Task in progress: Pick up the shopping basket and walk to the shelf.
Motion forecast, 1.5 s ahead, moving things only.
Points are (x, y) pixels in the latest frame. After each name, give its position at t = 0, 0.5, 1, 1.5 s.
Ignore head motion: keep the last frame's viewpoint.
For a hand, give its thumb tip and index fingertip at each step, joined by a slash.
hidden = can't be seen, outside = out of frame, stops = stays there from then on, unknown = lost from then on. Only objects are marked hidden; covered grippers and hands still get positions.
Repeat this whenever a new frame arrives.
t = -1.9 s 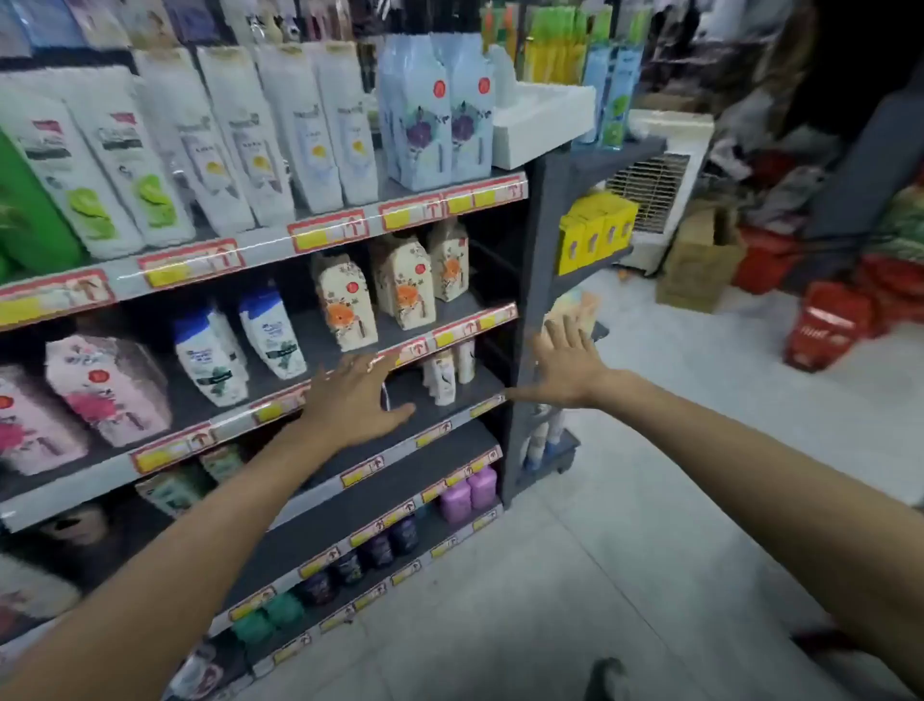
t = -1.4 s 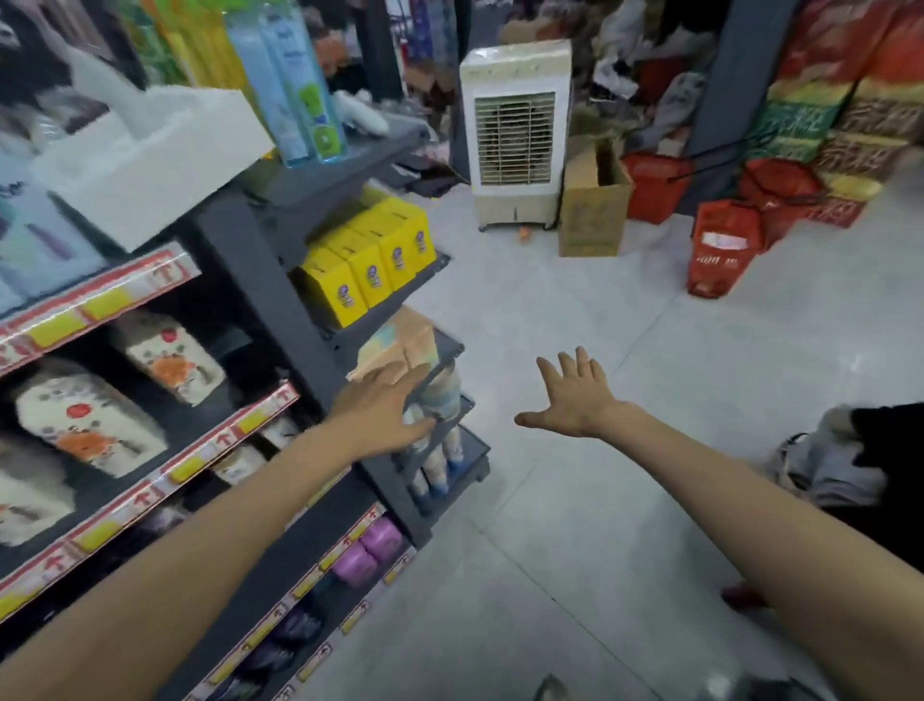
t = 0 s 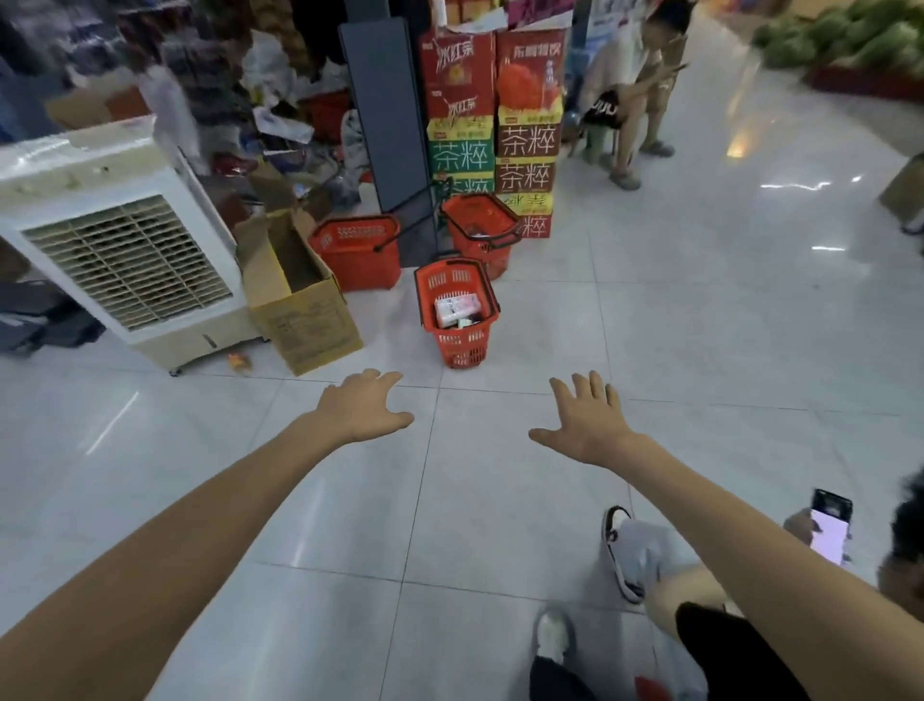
left hand: (413, 418)/(399, 375) (467, 268)/(450, 243) (467, 198)/(451, 192) (459, 161)/(438, 154)
right hand: (529, 428)/(557, 378) (538, 290)/(551, 259) (527, 210)/(536, 187) (506, 168)/(502, 150)

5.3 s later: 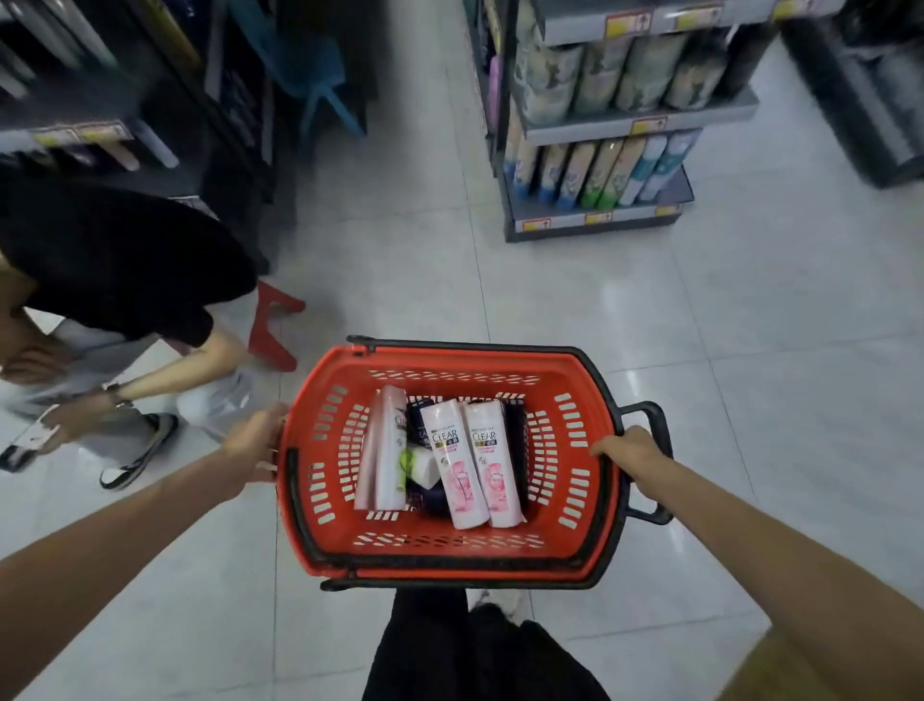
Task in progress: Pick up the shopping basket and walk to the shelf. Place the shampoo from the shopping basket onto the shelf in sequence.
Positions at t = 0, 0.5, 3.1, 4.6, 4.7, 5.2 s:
red shopping basket: (455, 463) (444, 264) outside (428, 20) (428, 19) (425, 41)
white and green Clear shampoo bottle: (391, 448) (391, 295) outside (430, 36) (429, 36) (433, 51)
white and green Clear shampoo bottle: (368, 455) (369, 302) outside (425, 31) (425, 32) (435, 46)
white and green Clear shampoo bottle: (419, 465) (417, 301) outside (422, 44) (422, 44) (425, 60)
left hand: (294, 409)/(300, 439) (305, 217)/(304, 240) unknown
right hand: (590, 454)/(594, 451) (557, 229)/(560, 223) outside (414, 20)/(430, 40) (408, 14)/(430, 30) (413, 14)/(440, 26)

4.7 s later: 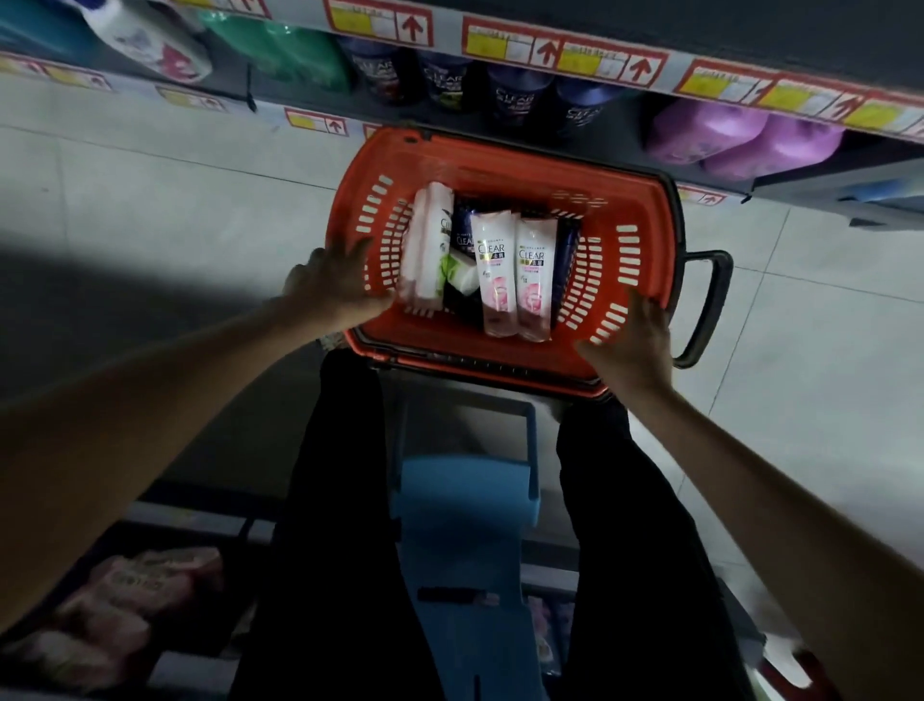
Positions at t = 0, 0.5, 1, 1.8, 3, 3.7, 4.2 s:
white and green Clear shampoo bottle: (433, 246) (432, 236) (432, 236) (433, 268) (435, 237) (442, 255) (474, 248)
left hand: (400, 299)/(377, 239) (483, 312)/(478, 245) (485, 289)/(498, 236) (444, 303)/(446, 253) (444, 253)/(426, 222) (459, 286)/(439, 259) (478, 287)/(477, 259)
right hand: (570, 340)/(628, 289) (503, 305)/(535, 236) (517, 284)/(526, 228) (547, 315)/(566, 256) (502, 299)/(507, 261) (496, 303)/(504, 259) (472, 287)/(482, 242)

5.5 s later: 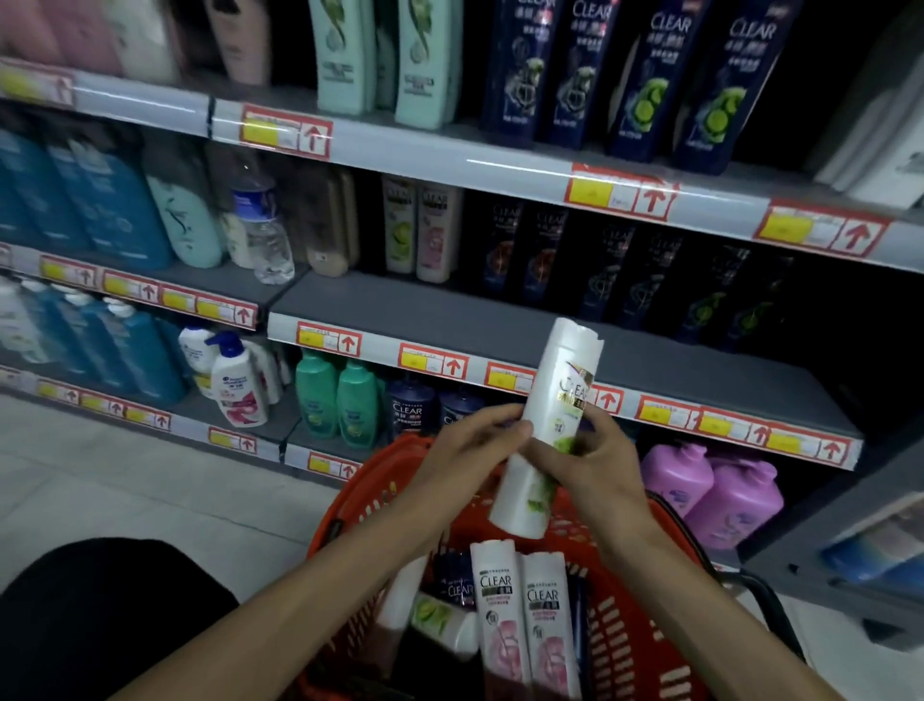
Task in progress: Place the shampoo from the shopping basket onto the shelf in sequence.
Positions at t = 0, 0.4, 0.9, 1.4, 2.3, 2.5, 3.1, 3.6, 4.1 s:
white and green Clear shampoo bottle: (547, 428) (455, 365) (369, 294) (385, 242) (392, 231) (387, 242) stops
white and green Clear shampoo bottle: (397, 614) (397, 614) (397, 614) (397, 614) (397, 614) (397, 614) (397, 614) (397, 614) (415, 576)
left hand: (525, 424)/(531, 402) (451, 375)/(438, 349) (365, 302)/(354, 285) (370, 263)/(360, 253) (378, 276)/(367, 253) (370, 290)/(366, 260) (442, 357)/(426, 286) (463, 565)/(462, 491) (407, 631)/(434, 532)
right hand: (519, 443)/(548, 403) (428, 392)/(456, 330) (347, 356)/(379, 333) (349, 296)/(379, 279) (387, 279)/(408, 265) (405, 300)/(419, 274) (461, 386)/(502, 281) (526, 643)/(524, 540) (534, 694)/(505, 614)

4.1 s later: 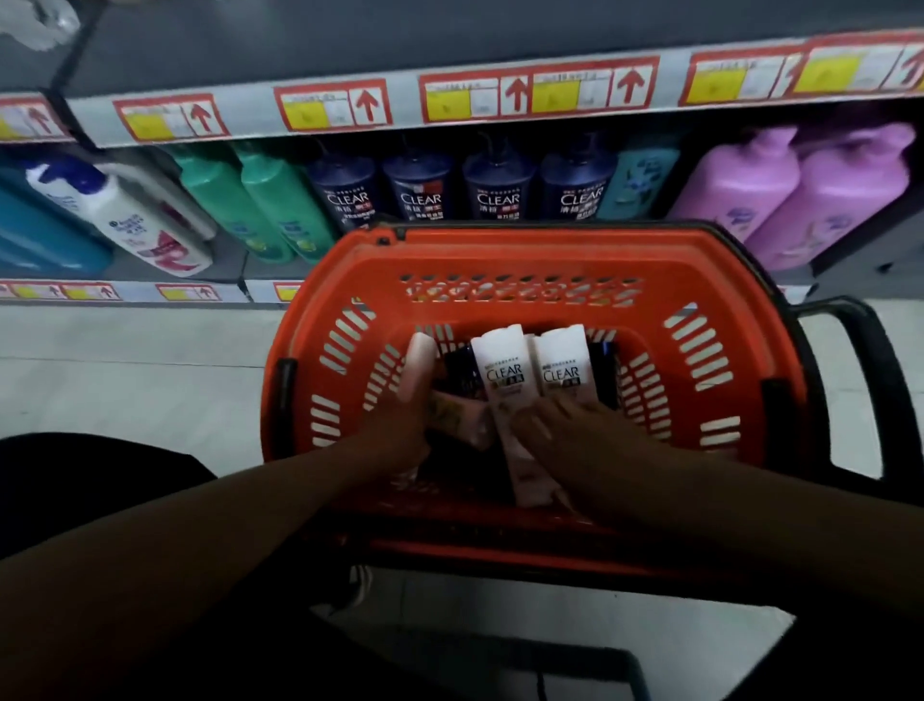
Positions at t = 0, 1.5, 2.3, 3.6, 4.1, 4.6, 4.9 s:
white and green Clear shampoo bottle: (411, 390) (527, 316) (595, 275) (469, 216) (531, 138) (373, 86) (243, 27)
left hand: (420, 438)/(423, 340) (449, 316)/(447, 312) (392, 340)/(391, 277) (399, 158)/(420, 192) (456, 220)/(468, 209) (303, 145)/(365, 154) (187, 112)/(200, 96)
right hand: (556, 476)/(516, 409) (536, 382)/(536, 334) (604, 341)/(619, 302) (522, 247)/(558, 190) (580, 85)/(603, 76) (326, 163)/(335, 144) (225, 132)/(218, 90)

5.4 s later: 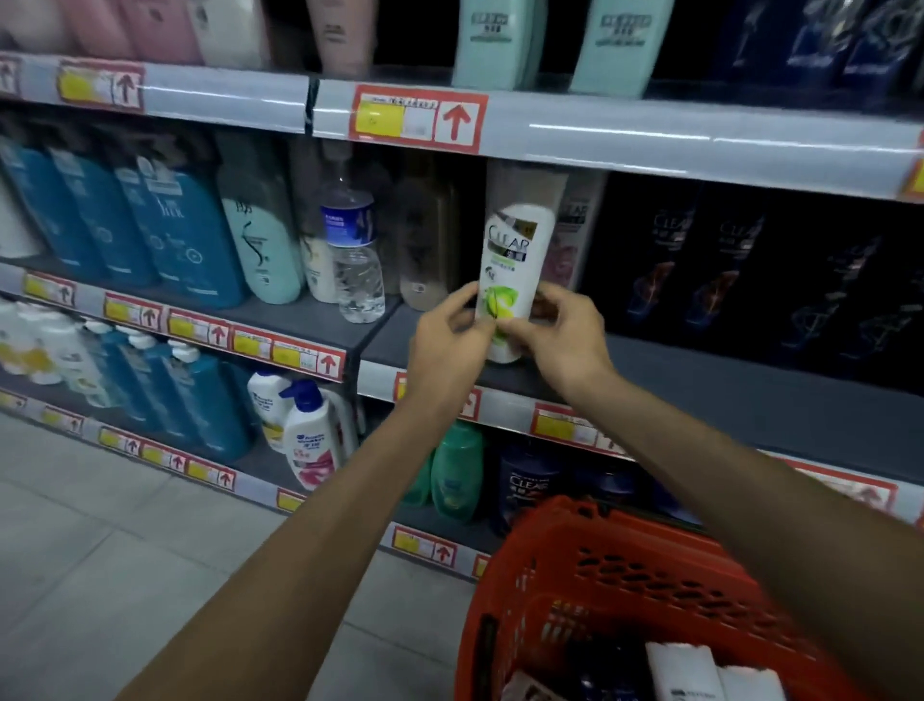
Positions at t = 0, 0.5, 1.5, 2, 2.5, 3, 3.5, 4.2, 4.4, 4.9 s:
white and green Clear shampoo bottle: (513, 263) (507, 252) (490, 267) stops
white and green Clear shampoo bottle: (528, 689) (528, 689) (528, 689) outside outside (534, 662) (588, 598) (683, 495) (698, 494) (743, 477)
left hand: (495, 318)/(494, 286) (489, 328)/(486, 279) (742, 638)/(684, 491) outside outside outside (699, 575)/(633, 581) (679, 567)/(714, 619) (779, 553)/(772, 611) (900, 630)/(801, 518)
right hand: (497, 321)/(513, 288) (495, 318)/(519, 297) outside/(815, 526) outside outside outside outside/(748, 667) outside/(920, 534) outside outside/(857, 509)

